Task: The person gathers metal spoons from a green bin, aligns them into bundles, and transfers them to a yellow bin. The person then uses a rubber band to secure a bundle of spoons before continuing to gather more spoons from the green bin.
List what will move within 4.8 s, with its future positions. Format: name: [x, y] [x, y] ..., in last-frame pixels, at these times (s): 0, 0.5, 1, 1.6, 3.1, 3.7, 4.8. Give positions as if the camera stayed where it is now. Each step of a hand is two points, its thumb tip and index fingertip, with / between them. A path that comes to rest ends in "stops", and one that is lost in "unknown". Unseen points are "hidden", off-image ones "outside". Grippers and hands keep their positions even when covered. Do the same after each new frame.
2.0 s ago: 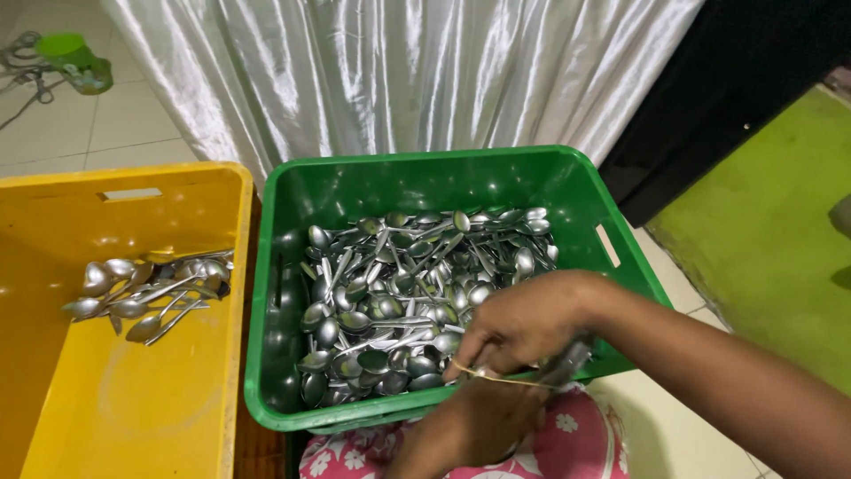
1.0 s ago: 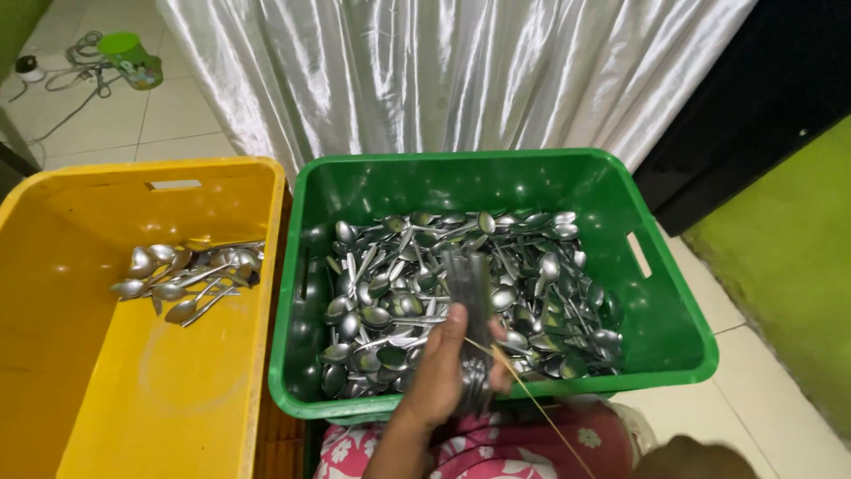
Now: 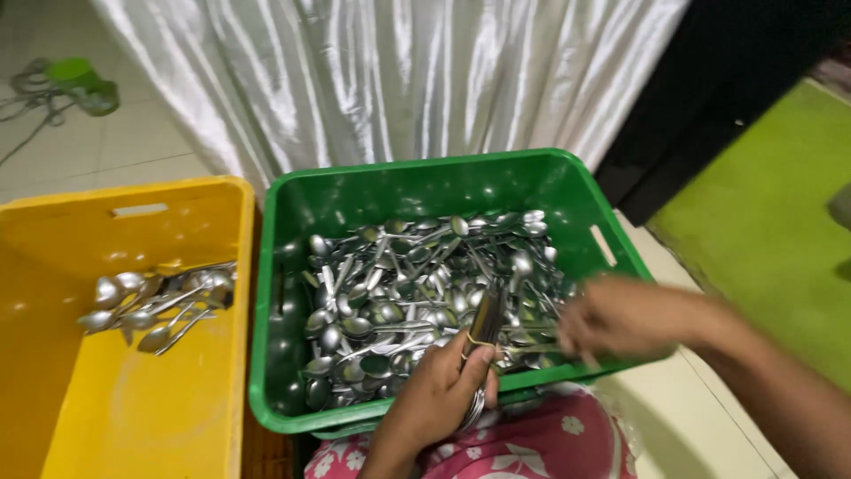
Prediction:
stacked bundle of metal spoons: [480, 349] [492, 357] [520, 380] [504, 378] [531, 382] [535, 397] [455, 388]
yellow rubber band: [505, 347] [538, 344] [529, 343] [518, 362] [544, 351] [544, 384] [482, 393]
left hand: [489, 352]/[497, 356] [493, 354]/[519, 362] [529, 376]/[532, 389] [503, 373]/[524, 388] [540, 377]/[546, 400] [540, 399]/[541, 428] [440, 381]/[452, 334]
right hand: [576, 329]/[581, 356] [599, 336]/[597, 283] [529, 351]/[513, 314] [581, 424]/[606, 413] [550, 341]/[530, 311] [562, 346]/[535, 333] [526, 433]/[530, 403]

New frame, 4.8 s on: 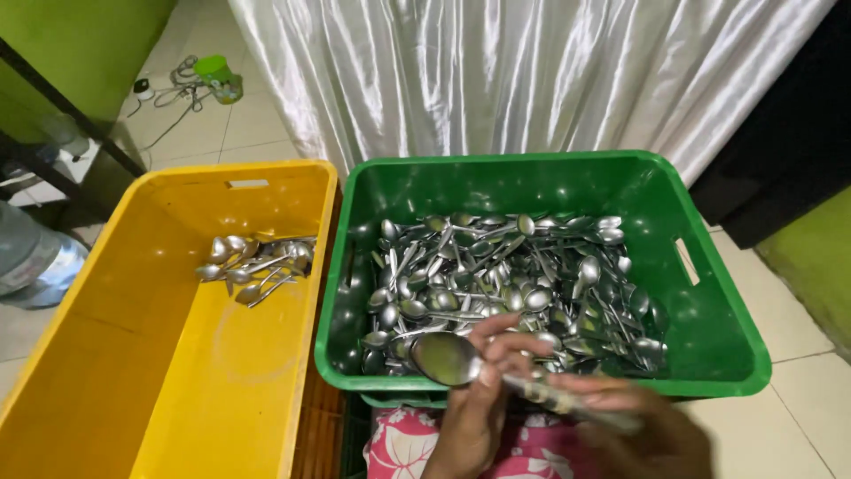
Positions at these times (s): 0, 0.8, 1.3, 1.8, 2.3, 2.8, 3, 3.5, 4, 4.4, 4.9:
stacked bundle of metal spoons: [512, 381] [265, 452] hidden hidden hidden hidden hidden [277, 432] [277, 432] hidden hidden
fanned bunch of metal spoons: hidden hidden hidden hidden hidden hidden hidden hidden hidden [501, 210] [526, 242]
single metal spoon: hidden hidden hidden hidden hidden [475, 272] [383, 198] hidden hidden hidden hidden
left hand: [496, 368]/[515, 327] [257, 470]/[262, 451] [245, 422]/[244, 408] [460, 277]/[457, 265] [464, 346]/[459, 307] [462, 265]/[459, 271] [352, 211]/[350, 206] [448, 315]/[448, 310] [433, 293]/[431, 298] [498, 210]/[500, 229] [535, 232]/[540, 247]
right hand: [582, 440]/[590, 411] [693, 394]/[679, 370] [587, 367]/[574, 343] [528, 303]/[511, 281] [524, 301]/[516, 283] [523, 293]/[520, 280] [526, 298]/[521, 281] [489, 313]/[473, 308] [491, 315]/[490, 316] [526, 242]/[525, 253] [542, 228]/[532, 230]

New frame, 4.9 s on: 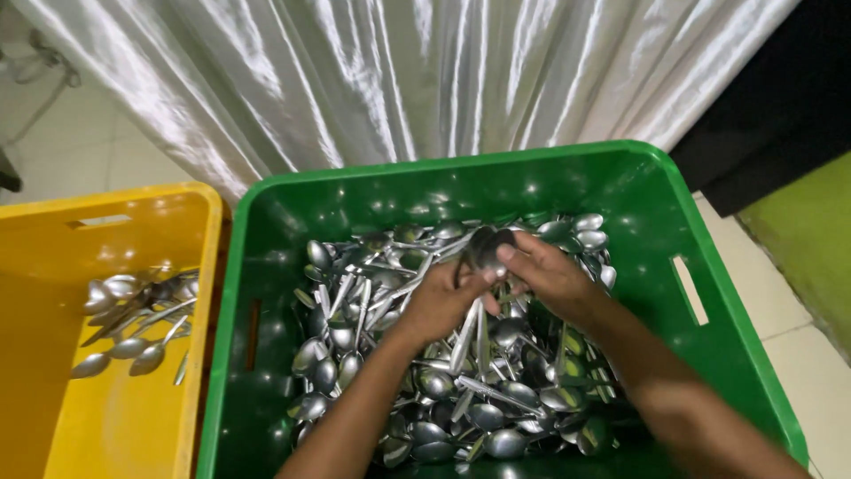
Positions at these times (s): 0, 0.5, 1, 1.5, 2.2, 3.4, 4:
fanned bunch of metal spoons: [481, 279] [507, 274] [523, 284] [523, 300] [564, 274] [513, 307] [535, 276]
left hand: [491, 274]/[501, 291] [472, 264]/[487, 292] [479, 271]/[496, 318] [501, 333]/[491, 327] [452, 291]/[434, 312] [441, 336]/[442, 317] [468, 318]/[472, 308]
right hand: [502, 255]/[490, 251] [523, 234]/[506, 222] [524, 228]/[508, 224] [509, 257]/[505, 262] [539, 241]/[535, 231] [490, 309]/[471, 286] [525, 225]/[522, 217]

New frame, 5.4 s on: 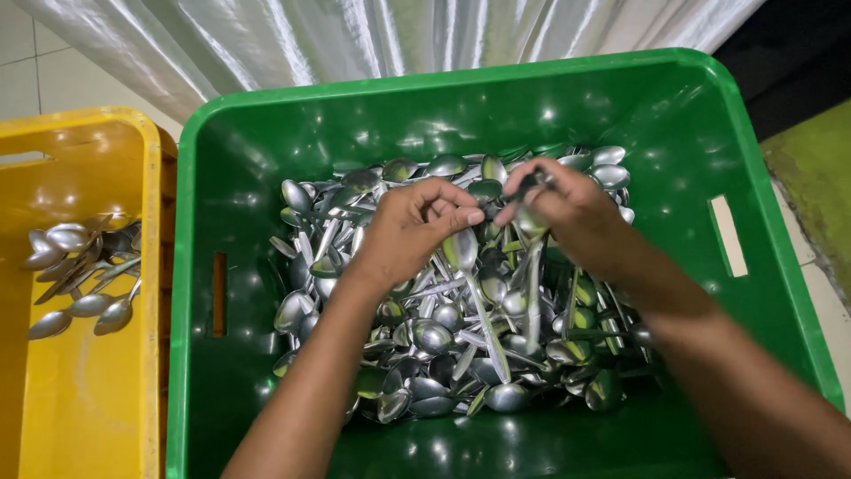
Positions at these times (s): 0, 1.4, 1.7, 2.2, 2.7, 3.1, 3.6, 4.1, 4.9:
fanned bunch of metal spoons: [535, 239] [568, 228] [566, 229] [569, 239] [554, 240] [576, 228] [555, 231] [588, 209] [564, 233]
left hand: [479, 220]/[472, 206] [498, 228]/[500, 226] [480, 230]/[486, 236] [466, 212]/[465, 210] [466, 200]/[482, 201] [472, 306]/[469, 306] [514, 246]/[518, 245] [481, 256]/[487, 253] [449, 222]/[448, 208]
right hand: [529, 194]/[504, 192] [519, 223]/[523, 195] [549, 193]/[540, 192] [524, 205]/[518, 202] [536, 207]/[529, 188] [584, 194]/[567, 167] [543, 188]/[544, 177] [598, 164]/[585, 135] [560, 191]/[546, 159]

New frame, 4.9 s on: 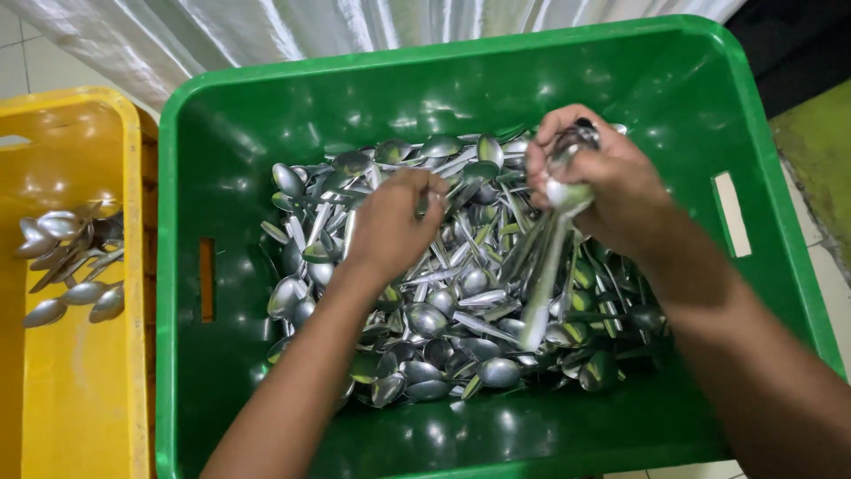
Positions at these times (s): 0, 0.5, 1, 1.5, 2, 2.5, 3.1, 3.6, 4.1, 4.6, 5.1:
fanned bunch of metal spoons: [558, 213] [554, 221] [541, 215] [536, 223] [556, 214] [543, 222] [543, 211] [612, 158] [630, 155] [594, 191] [577, 212]
left hand: [440, 204]/[439, 189] [427, 201]/[418, 198] [462, 176]/[452, 173] [381, 141]/[398, 198] [369, 246]/[362, 242] [381, 211]/[353, 195] [414, 158]/[417, 160] [386, 264]/[357, 260] [338, 246]/[338, 232] [284, 301]/[272, 261] [398, 280]/[390, 274]
right hand: [554, 168]/[540, 134] [518, 180]/[509, 157] [479, 222]/[481, 145] [519, 154]/[507, 138] [517, 155]/[518, 132] [500, 191]/[498, 169] [528, 134]/[521, 123] [638, 87]/[654, 92] [638, 92]/[652, 81] [614, 126]/[625, 96] [564, 122]/[563, 117]

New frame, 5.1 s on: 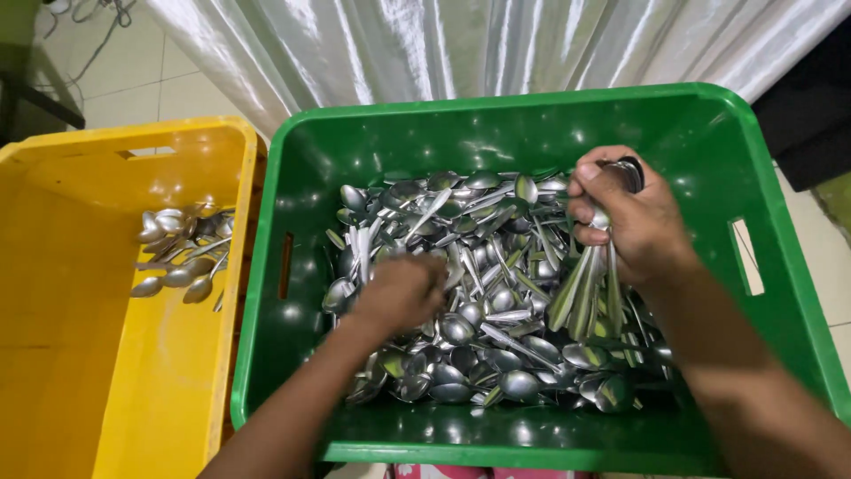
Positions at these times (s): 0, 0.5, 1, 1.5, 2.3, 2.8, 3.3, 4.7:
fanned bunch of metal spoons: [598, 239] [588, 247] [566, 249] [541, 270] [563, 253] [565, 250] [589, 227] [557, 231]
single metal spoon: [445, 273] [190, 261] [176, 268] stops
left hand: [437, 290]/[430, 285] [225, 235]/[158, 224] [378, 251]/[370, 245] [504, 238]/[499, 217] [398, 219]/[399, 206] [493, 263]/[499, 277] [403, 273]/[391, 234] [452, 266]/[453, 259]
right hand: [589, 164]/[590, 161] [562, 179]/[565, 179] [539, 211]/[533, 197] [505, 262]/[514, 233] [535, 211]/[543, 200] [568, 170]/[567, 183] [594, 167]/[599, 143] [594, 184]/[581, 153]

